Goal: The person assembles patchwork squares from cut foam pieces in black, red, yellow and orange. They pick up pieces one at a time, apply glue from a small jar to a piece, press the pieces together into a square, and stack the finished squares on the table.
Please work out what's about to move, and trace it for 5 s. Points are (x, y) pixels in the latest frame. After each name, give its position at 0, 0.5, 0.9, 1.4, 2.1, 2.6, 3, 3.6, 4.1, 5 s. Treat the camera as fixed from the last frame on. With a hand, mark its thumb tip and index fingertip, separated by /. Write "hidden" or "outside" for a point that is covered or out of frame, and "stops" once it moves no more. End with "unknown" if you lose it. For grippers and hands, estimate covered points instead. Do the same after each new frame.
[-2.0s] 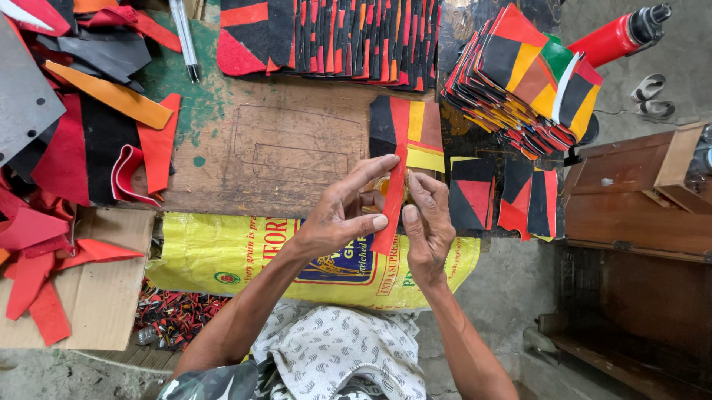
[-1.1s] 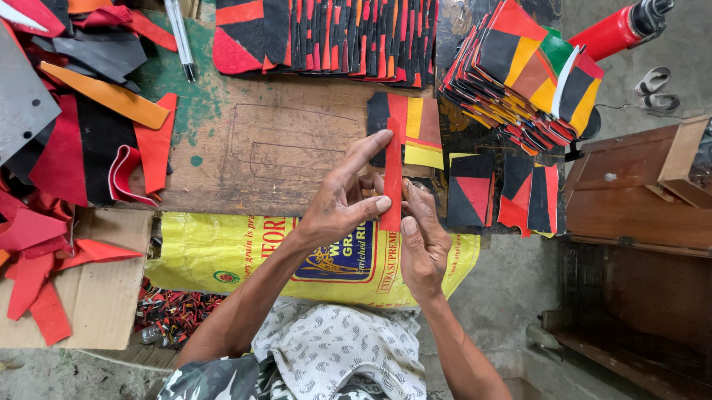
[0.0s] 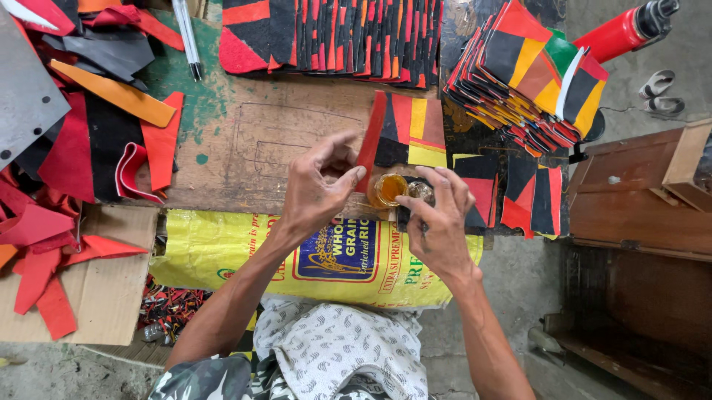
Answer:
narrow red foam strip: (370, 141) (362, 167) (373, 197) (394, 206) (392, 195) (395, 181) (389, 170) (383, 163) (384, 165) (378, 157)
left hand: (360, 171)/(354, 129) (350, 169)/(337, 120) (376, 186)/(379, 151) (389, 206)/(400, 167) (386, 193)/(394, 153) (391, 200)/(394, 145) (392, 191)/(390, 132) (388, 187)/(381, 126) (386, 186)/(379, 127) (380, 181)/(372, 119)
right hand: (418, 216)/(402, 200) (416, 212)/(399, 199) (411, 200)/(416, 171) (411, 198)/(420, 156) (409, 213)/(402, 186) (409, 224)/(412, 178) (408, 231)/(403, 191) (391, 232)/(398, 196) (388, 227)/(397, 198) (407, 245)/(407, 193)

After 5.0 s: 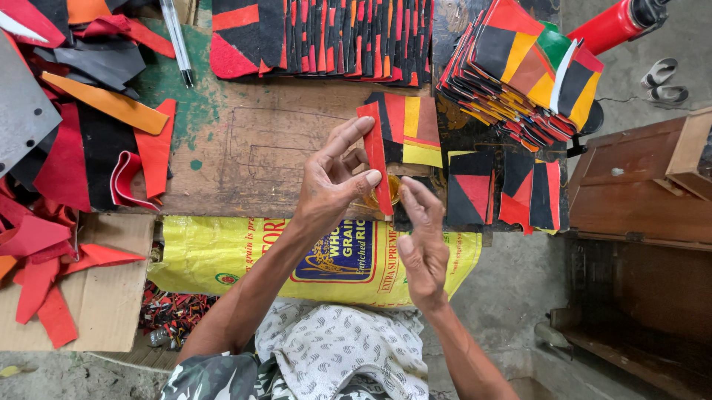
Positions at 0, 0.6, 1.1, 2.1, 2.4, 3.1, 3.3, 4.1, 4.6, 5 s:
narrow red foam strip: (376, 157) (426, 100) (412, 116) (476, 118) stops
small black, yellow and red patchwork piece: (578, 86) (578, 86) (578, 86) (578, 86) (578, 86) (578, 86) (578, 86) (578, 86) (591, 79) (658, 74)
left hand: (379, 179)/(370, 121) (412, 127)/(412, 75) (403, 141)/(403, 101) (425, 94)/(423, 86) (481, 53)/(478, 58) (592, 23)/(566, 28) (595, 26)/(568, 28) (610, 17)/(587, 2) (618, 35)/(596, 16) (621, 40)/(599, 21)
right hand: (405, 239)/(405, 190) (498, 195)/(514, 164) (424, 182)/(442, 140) (462, 158)/(476, 124) (580, 109)/(630, 69) (559, 114)/(616, 49) (563, 112)/(611, 51) (580, 105)/(616, 58) (604, 97)/(646, 55) (689, 90)/outside

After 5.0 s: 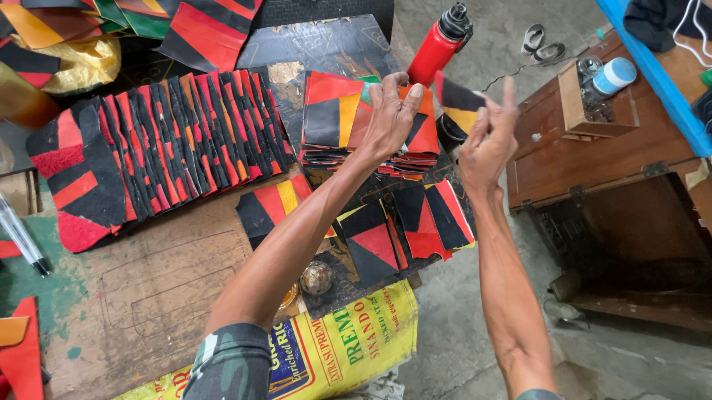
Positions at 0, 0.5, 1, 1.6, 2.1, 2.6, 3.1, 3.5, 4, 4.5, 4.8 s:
small black, yellow and red patchwork piece: (458, 102) (409, 129) (276, 226) (304, 247) (328, 261) (326, 255) (323, 252) (319, 248) (316, 225) (313, 222) (308, 220)
left hand: (421, 85)/(404, 71) (377, 156)/(386, 132) (265, 248)/(251, 219) (287, 268)/(281, 239) (307, 285)/(303, 244) (306, 280)/(300, 240) (304, 278)/(298, 237) (302, 273)/(295, 233) (316, 272)/(296, 222) (312, 270)/(290, 219) (308, 265)/(285, 217)
right hand: (486, 108)/(514, 78) (456, 163)/(481, 137) (356, 279)/(329, 271) (350, 270)/(328, 268) (330, 258)/(329, 222) (335, 262)/(324, 234) (326, 275)/(319, 241) (330, 280)/(320, 251) (339, 274)/(332, 229) (341, 284)/(330, 246) (336, 288)/(326, 249)

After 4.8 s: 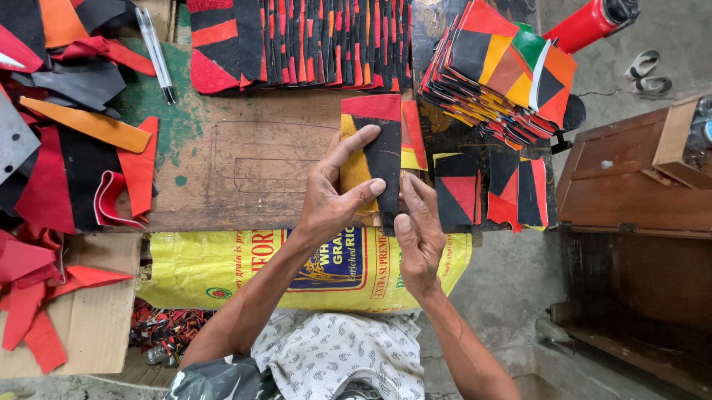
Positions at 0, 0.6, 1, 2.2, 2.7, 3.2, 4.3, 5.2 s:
small black, yellow and red patchwork piece: (372, 152) (362, 145) (359, 143) (365, 163) (354, 133) (388, 142) (402, 159) (402, 159)
left hand: (384, 185)/(375, 131) (381, 180)/(363, 121) (381, 178)/(361, 121) (362, 195)/(364, 143) (336, 155)/(347, 119) (379, 152)/(385, 123) (372, 108)/(373, 91) (467, 104)/(463, 97)
right hand: (403, 215)/(404, 176) (393, 216)/(397, 188) (390, 219)/(394, 192) (395, 214)/(390, 168) (499, 148)/(519, 113) (427, 171)/(449, 133) (427, 164)/(427, 148) (521, 139)/(556, 95)

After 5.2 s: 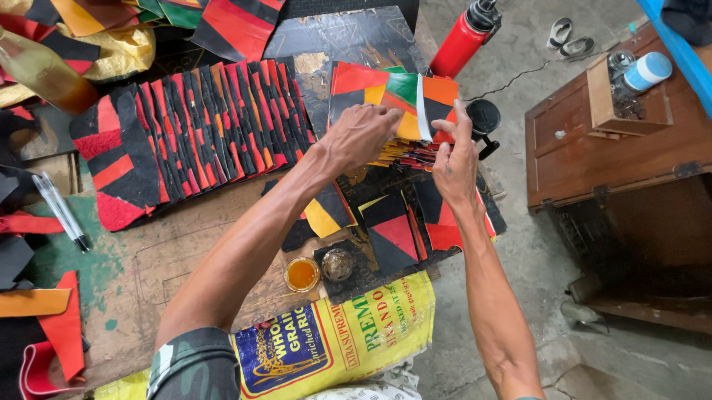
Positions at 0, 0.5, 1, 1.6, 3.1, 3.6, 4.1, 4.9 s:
large patchwork piece with brown stripe: (374, 100) (375, 96) (370, 38) (344, 183) (227, 268) (258, 251) (279, 259) (273, 254)
left hand: (389, 130)/(384, 124) (379, 118)/(386, 107) (357, 48)/(364, 23) (351, 136)/(361, 131) (273, 284)/(267, 268) (293, 271)/(301, 266) (312, 277)/(312, 263) (304, 272)/(308, 268)
right hand: (449, 144)/(459, 98) (448, 139)/(457, 94) (453, 134)/(457, 94) (403, 171)/(431, 101) (383, 259)/(355, 253) (382, 256)/(359, 254) (353, 235)/(351, 197) (347, 255)/(337, 223)

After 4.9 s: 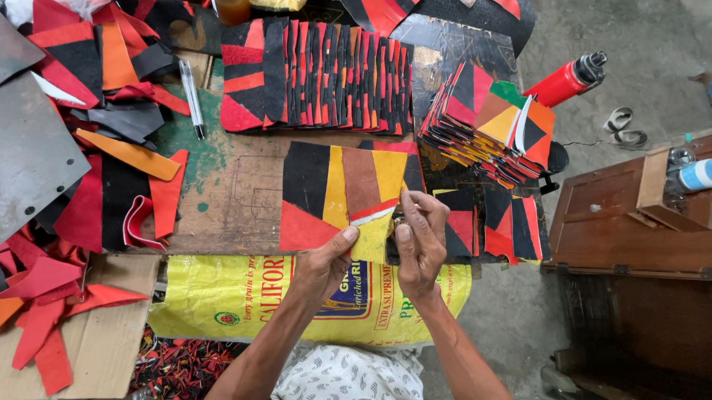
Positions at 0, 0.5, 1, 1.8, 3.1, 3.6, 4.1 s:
left hand: (346, 233)/(350, 231) (351, 233)/(357, 235) (348, 232)/(352, 229) (342, 228)/(350, 226) (361, 230)/(366, 228) (358, 228)/(360, 223) (355, 226)/(360, 219)
right hand: (403, 225)/(404, 194) (411, 209)/(422, 166) (402, 224)/(408, 186) (432, 231)/(419, 210) (401, 228)/(403, 192) (396, 234)/(396, 203) (388, 239)/(395, 211)

